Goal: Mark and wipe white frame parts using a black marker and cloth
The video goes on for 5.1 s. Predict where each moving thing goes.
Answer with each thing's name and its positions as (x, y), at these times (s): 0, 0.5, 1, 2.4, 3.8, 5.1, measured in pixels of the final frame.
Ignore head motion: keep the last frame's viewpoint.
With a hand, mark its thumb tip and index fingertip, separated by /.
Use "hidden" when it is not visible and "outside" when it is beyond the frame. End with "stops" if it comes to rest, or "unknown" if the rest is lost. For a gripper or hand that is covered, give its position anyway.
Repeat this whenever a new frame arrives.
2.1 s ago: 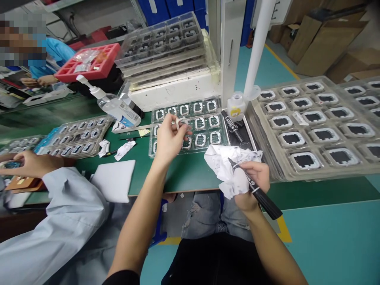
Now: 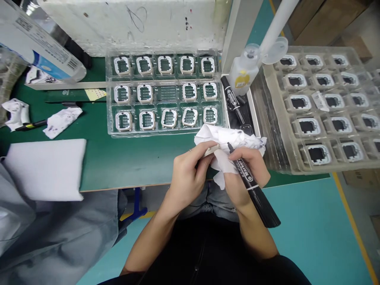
black marker: (254, 187) (252, 187) (254, 185) (254, 180) (258, 178) (252, 182)
left hand: (210, 154)/(220, 148) (209, 154)/(218, 147) (216, 152)/(217, 155) (216, 155)/(221, 154) (219, 157)/(218, 161) (213, 159)/(224, 153)
right hand: (219, 154)/(227, 159) (220, 154)/(227, 159) (218, 154)/(230, 158) (218, 153)/(229, 155) (225, 148)/(232, 154) (221, 151)/(229, 156)

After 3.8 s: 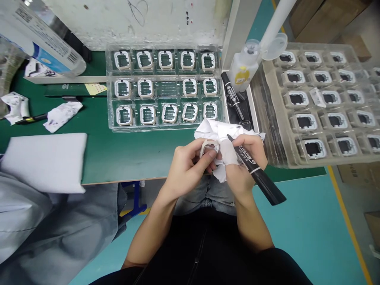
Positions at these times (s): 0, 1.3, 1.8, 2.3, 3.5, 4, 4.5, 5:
white frame part: (209, 149) (212, 151) (217, 153) (214, 154) (212, 160) (209, 163) (211, 157) (222, 178)
black marker: (256, 171) (250, 175) (262, 174) (249, 177) (254, 167) (253, 166) (257, 165) (252, 169)
left hand: (218, 151)/(218, 156) (212, 154)/(223, 147) (215, 154)/(227, 149) (215, 154)/(228, 152) (220, 162)/(226, 159) (218, 162)/(223, 160) (210, 154)/(223, 151) (216, 172)/(234, 164)
right hand: (224, 143)/(231, 148) (220, 145)/(229, 150) (234, 146)/(238, 150) (215, 151)/(228, 149) (230, 150)/(243, 143) (228, 149)/(246, 139) (222, 154)/(252, 140) (233, 155)/(247, 146)

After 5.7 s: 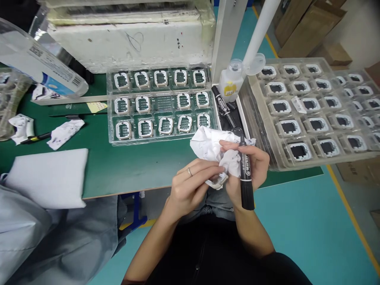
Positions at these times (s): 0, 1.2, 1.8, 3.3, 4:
white frame part: (216, 180) (217, 182) (213, 170) (200, 156) (199, 156)
black marker: (246, 173) (246, 179) (253, 189) (248, 189) (243, 184)
left hand: (209, 174)/(226, 170) (211, 175)/(227, 174) (215, 171)/(223, 168) (210, 156)/(208, 155) (209, 156)/(207, 156)
right hand: (228, 157)/(241, 150) (226, 158)/(240, 159) (233, 152)/(241, 169) (218, 154)/(227, 167) (207, 158)/(223, 163)

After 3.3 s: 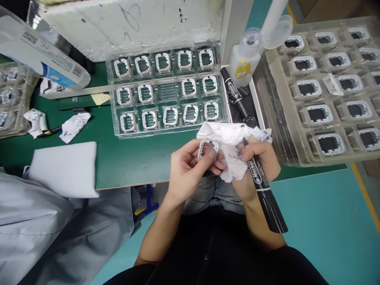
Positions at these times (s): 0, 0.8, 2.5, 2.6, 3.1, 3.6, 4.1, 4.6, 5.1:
black marker: (264, 188) (257, 182) (282, 188) (275, 188) (266, 189) (255, 189) stops
left hand: (219, 149)/(217, 148) (218, 150)/(216, 149) (217, 149)/(210, 137) (216, 149)/(207, 139) (217, 148)/(206, 142) (216, 150)/(207, 145) (214, 152)/(205, 145) (216, 153)/(209, 146) (217, 154)/(210, 147)
right hand: (228, 148)/(239, 162) (216, 152)/(234, 157) (241, 152)/(257, 166) (229, 154)/(249, 170) (214, 158)/(239, 170) (213, 154)/(231, 168) (214, 154)/(230, 171) (222, 152)/(232, 170) (219, 152)/(231, 169)

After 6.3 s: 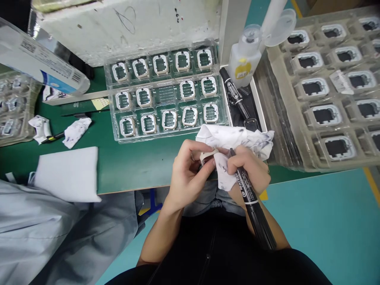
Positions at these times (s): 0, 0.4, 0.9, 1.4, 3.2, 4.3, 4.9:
white frame part: (208, 157) (209, 158) (212, 159) (216, 163) (207, 153) stops
black marker: (252, 201) (253, 200) (260, 197) (267, 200) (271, 192) (255, 183) (255, 181)
stained white cloth: (230, 146) (230, 146) (232, 146) (234, 148) (235, 158) (229, 157) (227, 155)
left hand: (221, 165)/(210, 153) (225, 165)/(210, 152) (226, 175)/(216, 147) (225, 186)/(215, 155) (221, 150)/(209, 144) (216, 148)/(208, 142) (216, 149)/(210, 143)
right hand: (218, 157)/(229, 176) (219, 157)/(230, 176) (224, 156)/(236, 173) (228, 161)/(242, 176) (230, 164)/(248, 157) (228, 160)/(223, 155) (224, 163)/(232, 158)

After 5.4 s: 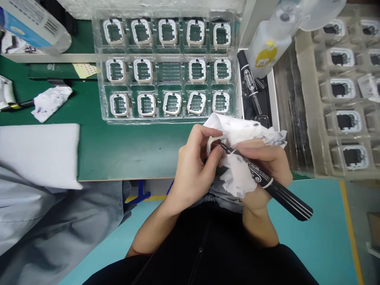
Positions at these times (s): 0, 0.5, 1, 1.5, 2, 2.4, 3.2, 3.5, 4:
black marker: (267, 182) (268, 182) (271, 182) (267, 190) (269, 191) (267, 191) (274, 191) (281, 192) (279, 191)
stained white cloth: (240, 147) (243, 146) (244, 144) (246, 144) (247, 145) (246, 145) (247, 147) (248, 150) (246, 150)
left hand: (218, 146)/(219, 138) (218, 146)/(221, 140) (218, 148)/(222, 141) (220, 149)/(219, 143) (220, 150)/(221, 143) (220, 151)/(221, 143) (224, 151)/(220, 144) (230, 152)/(218, 143) (230, 149)/(217, 143)
right hand: (230, 163)/(240, 155) (235, 161)/(239, 155) (236, 158)/(242, 157) (231, 162)/(236, 157) (232, 162)/(235, 159) (232, 162)/(234, 160) (241, 163)/(239, 164) (256, 166)/(248, 165) (250, 164)/(245, 162)

